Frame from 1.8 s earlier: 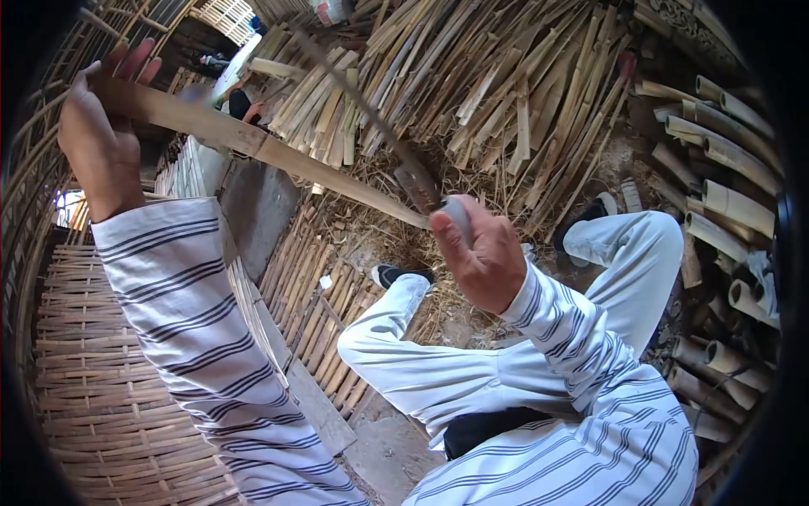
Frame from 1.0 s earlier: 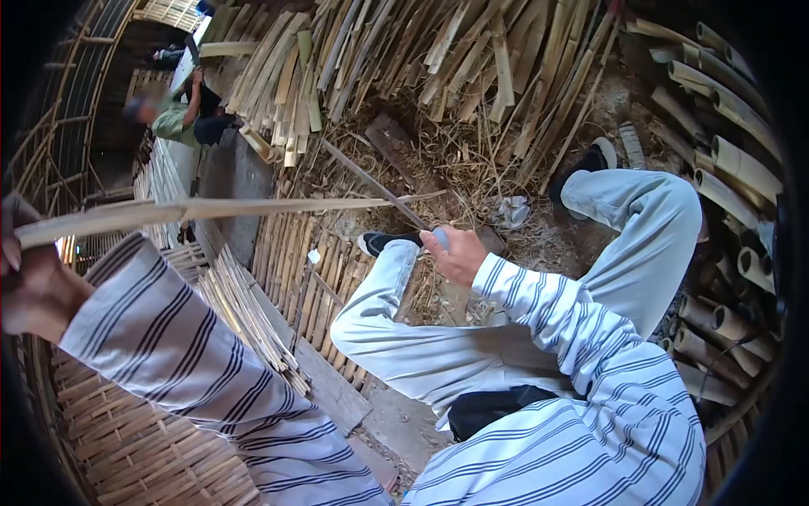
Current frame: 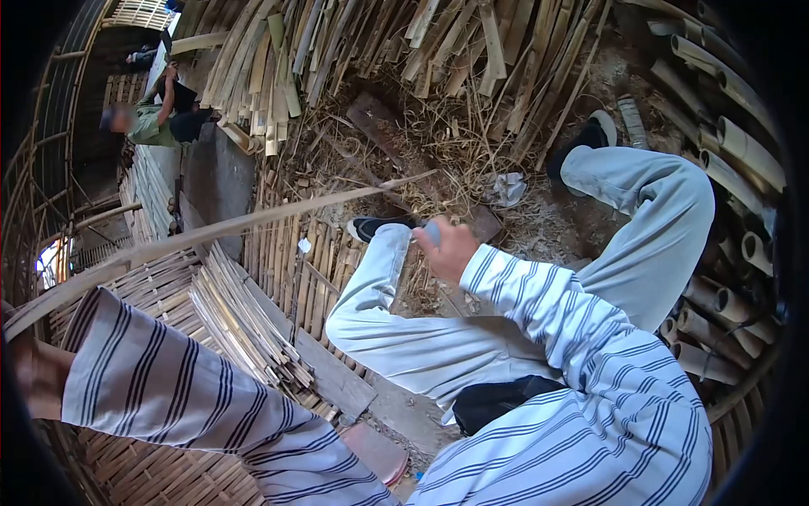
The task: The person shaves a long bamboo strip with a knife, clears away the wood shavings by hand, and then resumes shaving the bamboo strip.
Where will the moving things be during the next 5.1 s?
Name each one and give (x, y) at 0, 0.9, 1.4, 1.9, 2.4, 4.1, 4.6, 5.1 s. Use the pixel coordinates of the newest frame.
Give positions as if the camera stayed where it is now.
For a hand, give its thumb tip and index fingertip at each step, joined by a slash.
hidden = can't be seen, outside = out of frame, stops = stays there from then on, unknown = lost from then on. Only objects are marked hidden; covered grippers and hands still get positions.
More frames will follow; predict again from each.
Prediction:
long bamboo strip: (215, 230) (244, 255) (250, 254) (246, 238) (230, 257) (241, 254) (239, 249) (230, 247)
long knife with gray handle: (386, 191) (361, 194) (390, 182) (384, 178) (369, 188) (428, 188) (440, 189) (455, 194)
right hand: (418, 233)/(435, 233) (409, 236)/(425, 234) (415, 220)/(432, 221) (412, 223)/(430, 221) (407, 233)/(427, 229) (439, 225)/(453, 225) (450, 226)/(466, 225) (462, 227)/(478, 226)

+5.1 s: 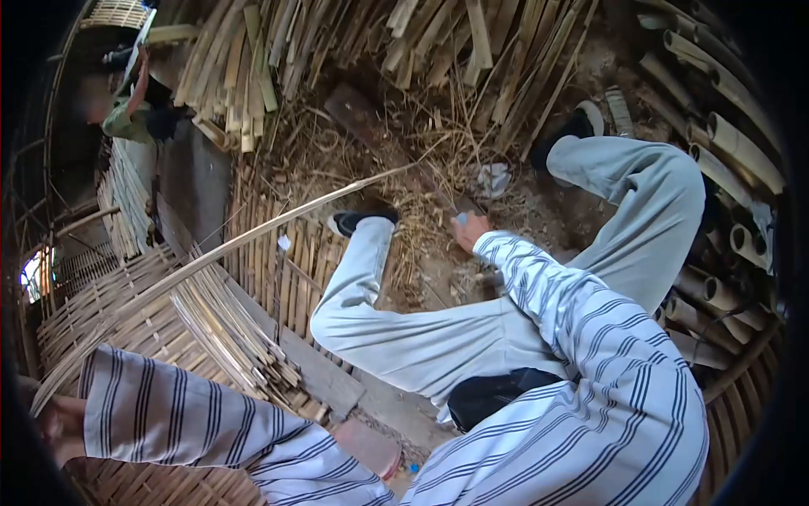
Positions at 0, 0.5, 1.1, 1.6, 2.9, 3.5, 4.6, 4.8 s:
long bamboo strip: (209, 258) (201, 257) (162, 288) (169, 352) (199, 296) (211, 287) (212, 265) (213, 268)
long knife with gray handle: (440, 187) (446, 193) (432, 165) (385, 145) (361, 208) (345, 221) (402, 194) (374, 201)
right hand: (448, 221)/(464, 219) (457, 223)/(472, 219) (443, 192)/(450, 209) (429, 203)/(434, 219) (412, 259)/(428, 255) (403, 273)/(421, 262) (428, 233)/(444, 233) (424, 243)/(439, 238)

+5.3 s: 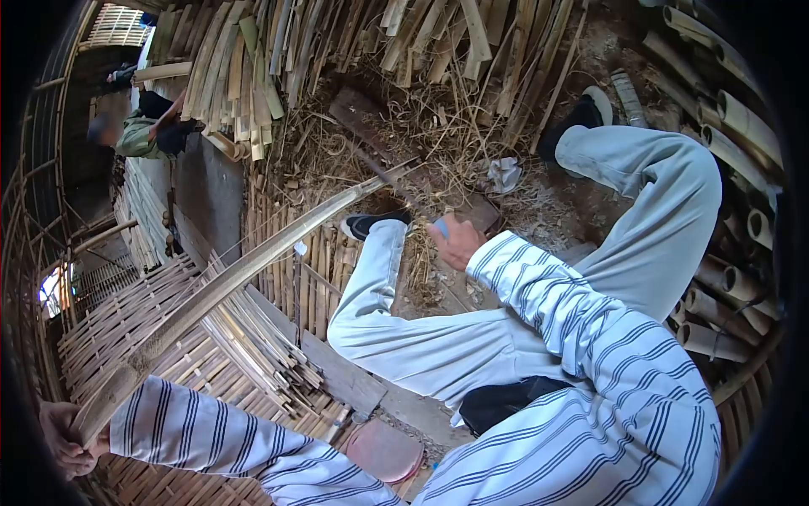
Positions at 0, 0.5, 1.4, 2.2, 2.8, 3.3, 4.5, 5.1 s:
long bamboo strip: (234, 277) (233, 279) (163, 431) (120, 489) (90, 444) (97, 449) (136, 329) (87, 396)
long knife with gray handle: (402, 192) (418, 189) (382, 170) (306, 173) (295, 203) (350, 142) (484, 185) (165, 166)
right hand: (434, 227)/(448, 223) (444, 228)/(461, 225) (382, 278)/(402, 231) (329, 276)/(343, 232) (320, 282)/(326, 245) (357, 231)/(364, 204) (488, 226)/(499, 203) (209, 286)/(215, 228)

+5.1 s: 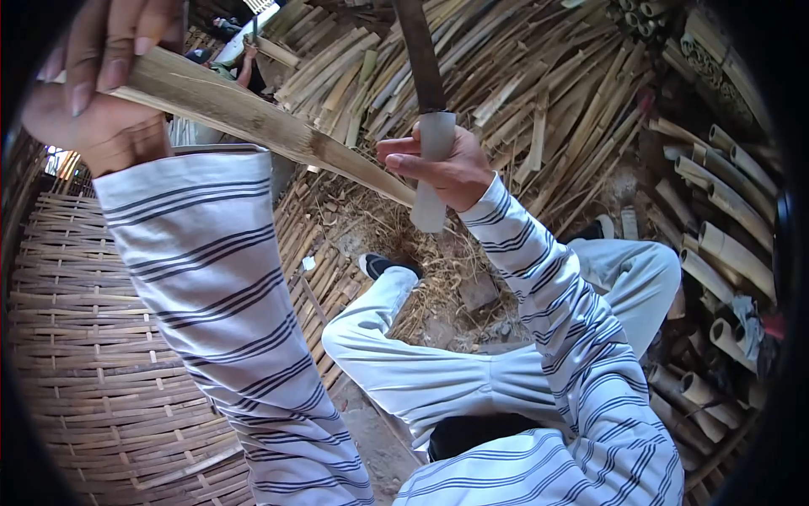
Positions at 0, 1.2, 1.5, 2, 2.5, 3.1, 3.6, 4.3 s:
long bamboo strip: (259, 123) (241, 104) (251, 170) (273, 187) (278, 201) (290, 220) (305, 223) (305, 232)
long knife with gray handle: (430, 95) (461, 69) (563, 122) (581, 173) (477, 183) (417, 228) (440, 231) (448, 241)
right hand: (396, 161)/(410, 142) (426, 117)/(436, 104) (543, 142)/(536, 143) (557, 190)/(559, 192) (495, 242)/(500, 239) (444, 261)/(452, 269) (455, 256)/(460, 268) (455, 258)/(461, 268)

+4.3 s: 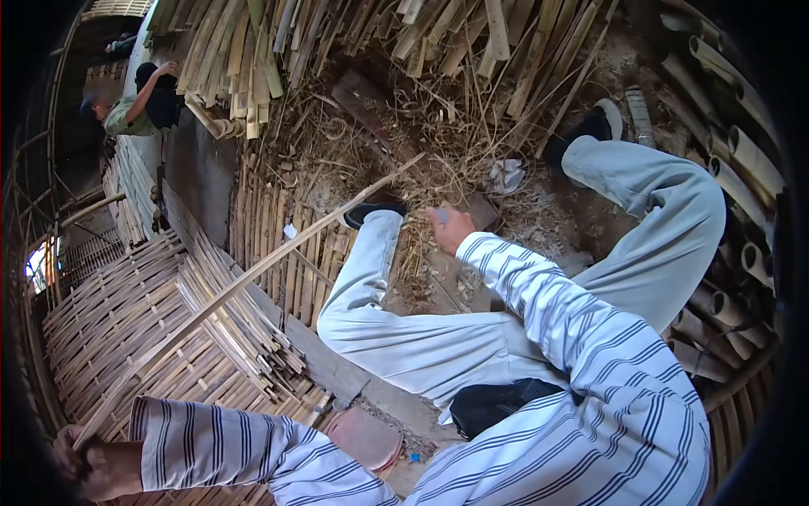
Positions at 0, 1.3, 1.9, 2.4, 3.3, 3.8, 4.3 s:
long bamboo strip: (238, 283) (237, 305) (240, 304) (234, 294) (226, 312) (203, 342) (251, 357)
long knife with gray handle: (415, 190) (408, 181) (364, 191) (342, 204) (429, 189) (426, 193) (560, 145)
right hand: (429, 213)/(441, 215) (426, 196)/(431, 229) (394, 227)/(410, 236) (394, 244)/(413, 243) (437, 213)/(451, 221) (457, 240)/(471, 244) (570, 165)/(564, 192)

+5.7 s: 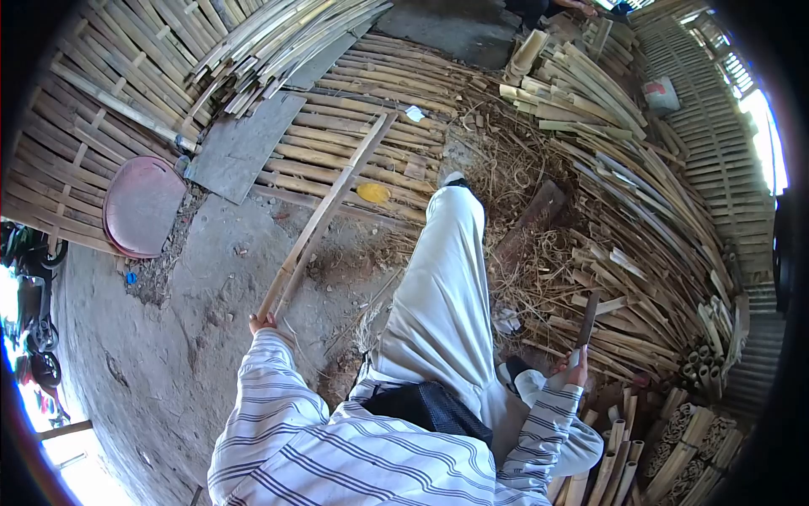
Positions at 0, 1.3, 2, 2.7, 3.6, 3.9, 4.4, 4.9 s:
long knife with gray handle: (585, 331) (642, 391) (607, 418) (616, 411) (616, 398) (617, 396) (619, 397) (617, 405)
left hand: (247, 314)/(256, 311) (366, 158)/(374, 171) (611, 280)/(605, 274) (620, 275)/(618, 257) (604, 217)/(599, 208) (607, 227)/(600, 211) (597, 208)/(593, 207) (616, 234)/(613, 227)
right hand: (589, 346)/(571, 355) (639, 381)/(634, 384) (618, 416)/(614, 418) (624, 407)/(621, 408) (621, 399)/(618, 399) stops

